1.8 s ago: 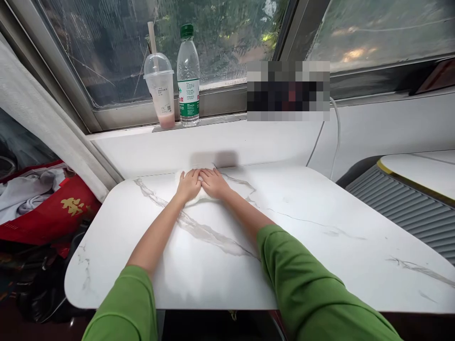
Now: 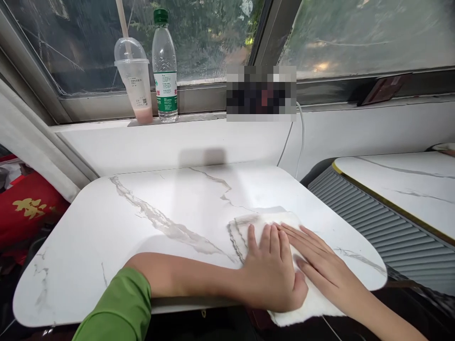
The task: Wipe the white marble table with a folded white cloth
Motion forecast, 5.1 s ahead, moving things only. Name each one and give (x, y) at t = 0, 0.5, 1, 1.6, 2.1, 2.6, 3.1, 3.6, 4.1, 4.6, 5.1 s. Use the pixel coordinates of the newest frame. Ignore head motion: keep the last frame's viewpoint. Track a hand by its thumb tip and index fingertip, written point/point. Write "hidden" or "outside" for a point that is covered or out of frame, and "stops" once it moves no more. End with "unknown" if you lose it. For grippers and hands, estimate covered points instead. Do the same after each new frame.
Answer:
folded white cloth: (281, 263) (233, 182) (287, 243) (299, 210) (272, 183) (264, 176) (276, 229) (248, 199) (235, 185) (235, 247) (202, 181)
left hand: (305, 272)/(284, 232) (237, 176)/(233, 168) (304, 240)/(283, 212) (313, 208)/(296, 189) (279, 178)/(272, 168) (268, 172)/(264, 163) (285, 230)/(276, 207) (255, 198)/(251, 183) (241, 183)/(238, 172) (243, 246)/(242, 222) (201, 174)/(203, 168)
right hand: (297, 257)/(277, 229) (242, 177)/(235, 170) (304, 236)/(284, 213) (313, 206)/(294, 192) (282, 175)/(271, 168) (273, 169)/(264, 163) (290, 227)/(275, 204) (259, 195)/(250, 183) (245, 182)/(239, 172) (244, 245)/(238, 214) (206, 177)/(204, 169)

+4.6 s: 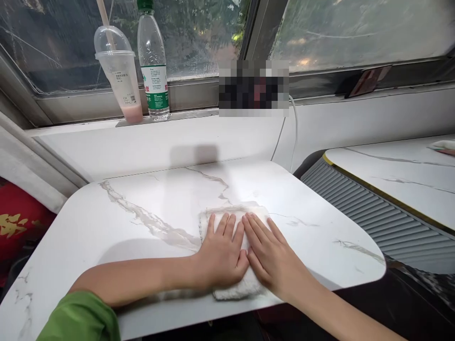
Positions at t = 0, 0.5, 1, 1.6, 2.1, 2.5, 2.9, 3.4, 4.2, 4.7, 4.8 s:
folded white cloth: (237, 250) (198, 181) (200, 232) (168, 201) (165, 190) (144, 281) (136, 211) (132, 202) (82, 222) (97, 203) (100, 211)
left hand: (246, 249)/(243, 222) (197, 174)/(199, 168) (198, 224)/(199, 206) (167, 193)/(171, 185) (162, 187)/(166, 179) (146, 270)/(150, 240) (134, 207)/(138, 195) (127, 200)/(132, 189) (78, 218)/(85, 204) (96, 199)/(101, 189) (97, 208)/(102, 196)
right hand: (247, 247)/(239, 215) (202, 177)/(199, 168) (202, 225)/(198, 206) (172, 198)/(169, 185) (167, 190)/(165, 178) (149, 275)/(143, 244) (138, 209)/(136, 194) (131, 202)/(132, 188) (77, 224)/(84, 205) (97, 201)/(102, 188) (98, 211)/(102, 195)

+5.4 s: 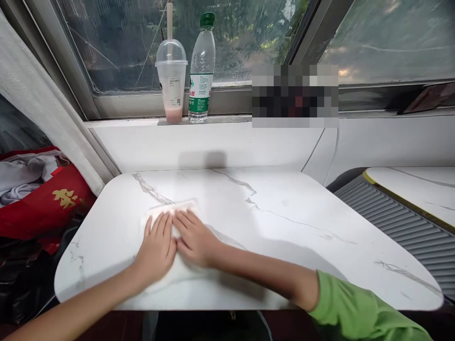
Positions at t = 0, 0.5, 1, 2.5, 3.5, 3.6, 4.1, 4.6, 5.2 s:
folded white cloth: (171, 242) (179, 181) (215, 250) (284, 258) (306, 245) (347, 256) (297, 191) (298, 213) (272, 212)
left hand: (171, 235)/(175, 215) (176, 175)/(179, 168) (218, 242)/(216, 219) (295, 255)/(286, 226) (329, 248)/(310, 218) (360, 257)/(334, 225) (307, 189)/(298, 177) (307, 214)/(299, 196) (281, 213)/(276, 195)
right hand: (175, 238)/(171, 217) (182, 177)/(179, 169) (220, 243)/(211, 219) (292, 249)/(281, 219) (324, 242)/(305, 218) (349, 251)/(329, 223) (305, 186)/(294, 179) (306, 212)/(296, 199) (281, 208)/(272, 197)

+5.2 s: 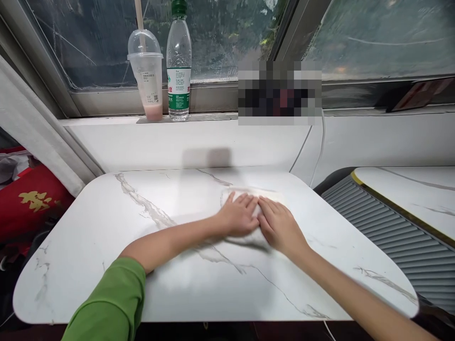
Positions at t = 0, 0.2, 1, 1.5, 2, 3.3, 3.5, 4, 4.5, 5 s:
folded white cloth: (252, 216) (239, 186) (217, 271) (191, 187) (183, 234) (107, 245) (65, 275) (131, 190) (173, 242) (207, 195)
left hand: (259, 217)/(256, 198) (243, 185)/(241, 174) (224, 272)/(223, 240) (188, 184)/(190, 175) (182, 230)/(186, 211) (102, 237)/(111, 217) (64, 266)/(75, 241) (129, 184)/(133, 178) (175, 232)/(175, 214) (205, 191)/(208, 184)
right hand: (260, 212)/(254, 200) (245, 183)/(239, 175) (225, 267)/(213, 236) (195, 184)/(189, 177) (185, 231)/(181, 211) (100, 245)/(110, 219) (60, 276)/(74, 241) (132, 187)/(133, 179) (178, 238)/(171, 217) (208, 196)/(205, 184)

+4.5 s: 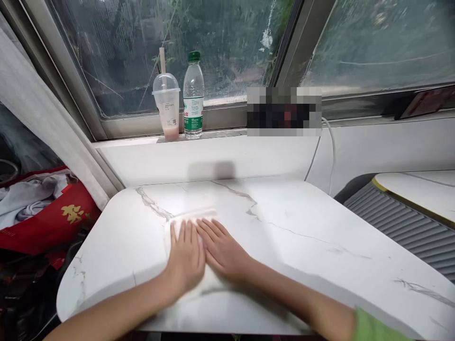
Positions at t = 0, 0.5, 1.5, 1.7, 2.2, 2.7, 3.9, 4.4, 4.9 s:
folded white cloth: (197, 252) (224, 206) (341, 268) (323, 226) (286, 199) (282, 284) (221, 248) (163, 246) (179, 205)
left hand: (198, 242)/(196, 224) (223, 201)/(225, 195) (358, 267)/(337, 235) (332, 224)/(321, 205) (289, 196)/(285, 186) (291, 282)/(290, 253) (217, 235)/(221, 220) (159, 240)/(162, 221) (176, 200)/(177, 190)
right hand: (202, 247)/(193, 227) (226, 206)/(221, 195) (351, 256)/(325, 229) (332, 218)/(314, 208) (293, 193)/(285, 183) (286, 280)/(278, 248) (220, 245)/(217, 223) (164, 249)/(161, 225) (180, 205)/(177, 193)

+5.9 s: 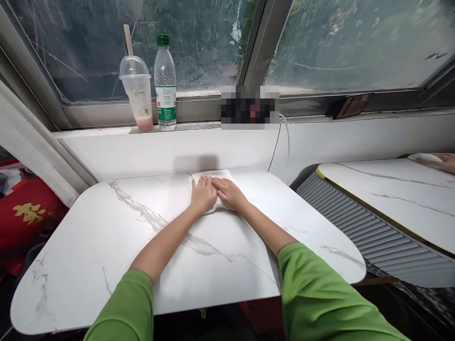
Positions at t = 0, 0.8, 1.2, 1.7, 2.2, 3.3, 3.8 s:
folded white cloth: (213, 191) (285, 216) (246, 181) (239, 195) (210, 239) (137, 267) (76, 233)
left hand: (213, 187)/(210, 178) (290, 212)/(277, 195) (247, 177)/(242, 169) (241, 193)/(237, 182) (212, 233)/(210, 214) (134, 265)/(137, 236) (76, 229)/(81, 213)
right hand: (218, 190)/(208, 181) (293, 216)/(276, 201) (250, 177)/(245, 168) (243, 193)/(238, 183) (214, 238)/(206, 214) (136, 274)/(134, 241) (77, 236)/(79, 217)

